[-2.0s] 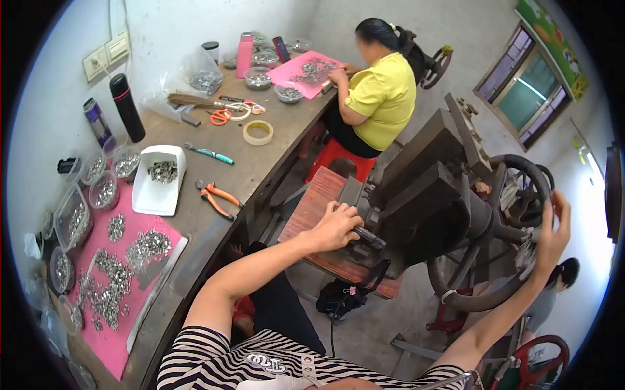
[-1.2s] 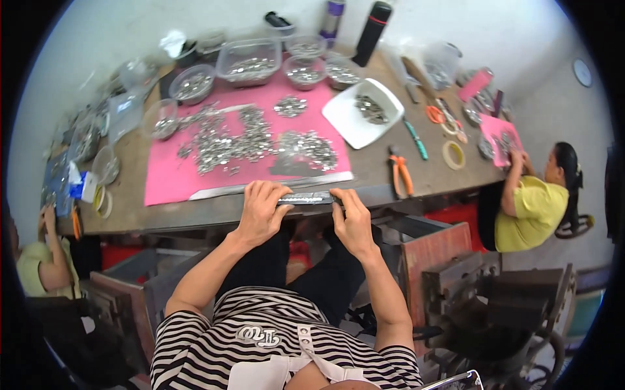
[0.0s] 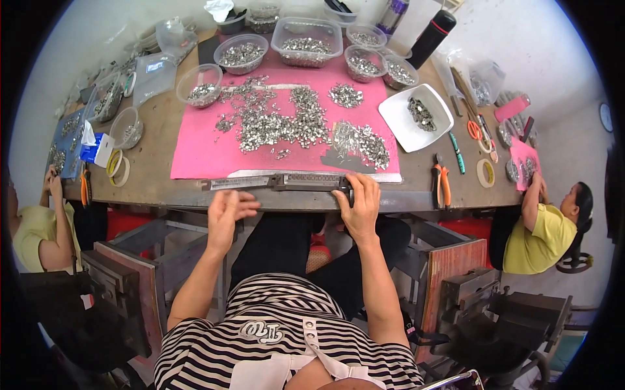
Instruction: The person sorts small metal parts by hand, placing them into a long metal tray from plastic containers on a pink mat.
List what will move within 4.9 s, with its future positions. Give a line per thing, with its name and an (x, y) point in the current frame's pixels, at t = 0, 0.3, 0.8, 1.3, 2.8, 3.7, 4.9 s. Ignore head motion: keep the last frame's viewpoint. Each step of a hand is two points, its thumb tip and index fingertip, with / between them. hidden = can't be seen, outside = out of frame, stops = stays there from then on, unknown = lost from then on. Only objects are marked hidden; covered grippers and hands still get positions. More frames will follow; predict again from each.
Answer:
left hand: (233, 191)/(243, 188) (294, 189)/(291, 169) (302, 190)/(295, 162) (302, 191)/(300, 173) (320, 168)/(318, 165) (321, 179)/(323, 175) (327, 185)/(323, 170)
right hand: (335, 192)/(349, 175) (336, 191)/(349, 175) (342, 183)/(339, 172) (404, 156)/(405, 150) (347, 183)/(347, 178) (376, 171)/(378, 168) (367, 179)/(367, 176)

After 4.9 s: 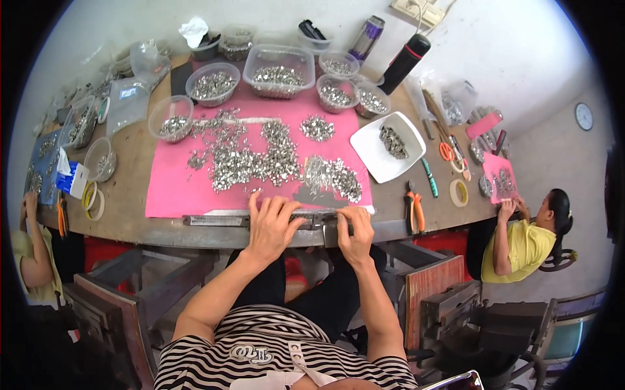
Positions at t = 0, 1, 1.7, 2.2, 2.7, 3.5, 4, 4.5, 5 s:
left hand: (302, 220)/(297, 205) (290, 216)/(295, 208) (289, 220)/(295, 211) (274, 206)/(254, 178) (287, 234)/(275, 196) (258, 205)/(256, 181) (243, 193)/(243, 188) (254, 193)/(252, 190) (246, 197)/(244, 194)
right hand: (341, 212)/(342, 209) (322, 203)/(325, 200) (316, 215)/(318, 208) (321, 212)/(320, 209) (321, 211)/(320, 206) (281, 190)/(268, 180) (291, 191)/(284, 186) (287, 193)/(281, 187) (280, 189)/(276, 184)

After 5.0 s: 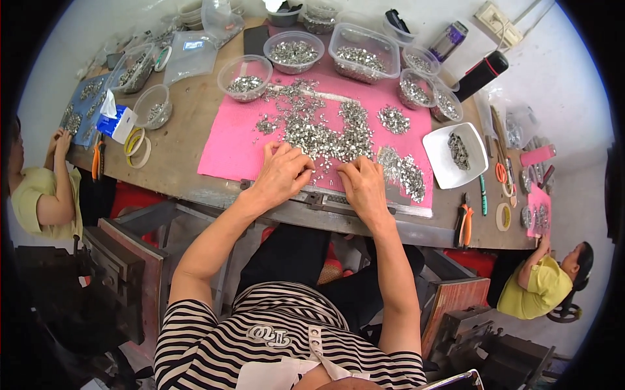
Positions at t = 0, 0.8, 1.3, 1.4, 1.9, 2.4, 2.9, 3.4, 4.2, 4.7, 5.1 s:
left hand: (309, 174)/(307, 170) (311, 176)/(311, 173) (324, 201)/(325, 195) (324, 201)/(326, 196) (307, 167)/(308, 164) (311, 166)/(309, 163) (300, 169)/(298, 165) (291, 171)/(290, 168) (333, 201)/(333, 197) (306, 180)/(307, 177) (311, 178)/(312, 176)
right hand: (344, 173)/(341, 167) (341, 176)/(346, 174) (341, 198)/(343, 194) (339, 202)/(341, 197) (345, 174)/(346, 170) (348, 177)/(349, 173) (347, 176)/(349, 174) (349, 176)/(352, 175) (355, 193)/(359, 191) (360, 187)/(362, 184) (346, 201)/(351, 197)

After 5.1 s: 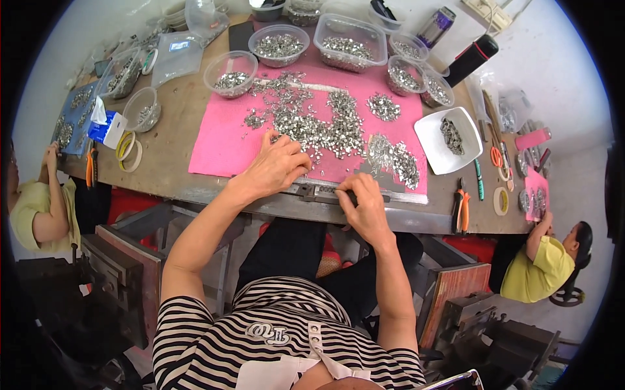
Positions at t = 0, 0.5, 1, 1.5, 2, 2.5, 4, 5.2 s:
left hand: (303, 171)/(304, 168) (299, 167)/(298, 164) (308, 176)/(308, 172) (310, 177)/(308, 174) (332, 193)/(333, 188) (307, 159)/(305, 156) (337, 196)/(337, 190) (346, 194)/(346, 190)
right hand: (340, 192)/(344, 187) (334, 171)/(333, 166) (329, 161)/(325, 155) (329, 160)/(329, 156) (348, 193)/(351, 189) (341, 179)/(339, 171) (352, 199)/(353, 193) (370, 192)/(371, 187)

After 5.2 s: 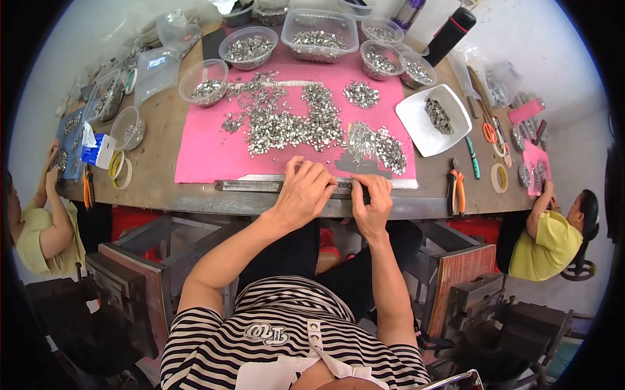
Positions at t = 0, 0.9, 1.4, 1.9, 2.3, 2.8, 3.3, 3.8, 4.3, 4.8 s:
left hand: (332, 187)/(331, 182) (307, 194)/(303, 165) (283, 166)/(280, 150) (297, 156)/(295, 152) (297, 157)/(295, 154) (299, 171)/(299, 167) (302, 179)/(305, 174) (316, 151)/(316, 147) (304, 156)/(303, 153) (305, 184)/(303, 178)
right hand: (356, 182)/(357, 177) (355, 181)/(356, 177) (349, 172)/(349, 167) (331, 161)/(336, 161) (321, 182)/(321, 179) (322, 150)/(326, 148) (330, 158)/(331, 153) (327, 155)/(327, 152) (326, 157)/(326, 155) (319, 182)/(318, 177)

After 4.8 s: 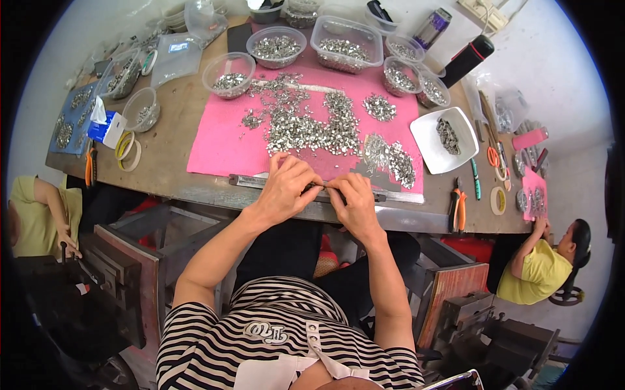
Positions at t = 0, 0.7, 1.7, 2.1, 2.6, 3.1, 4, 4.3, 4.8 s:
left hand: (318, 188)/(316, 182) (320, 187)/(320, 181) (320, 170)/(323, 163) (327, 172)/(326, 168) (326, 171)/(324, 166) (324, 170)/(323, 167) (328, 175)/(335, 164) (334, 166)/(339, 157) (330, 191)/(331, 185)
right hand: (331, 188)/(331, 183) (337, 189)/(339, 186) (351, 173)/(349, 166) (341, 163)/(344, 159) (343, 166)/(344, 160) (338, 163)/(340, 159) (352, 188)/(352, 178) (351, 167)/(348, 152) (355, 170)/(354, 164)

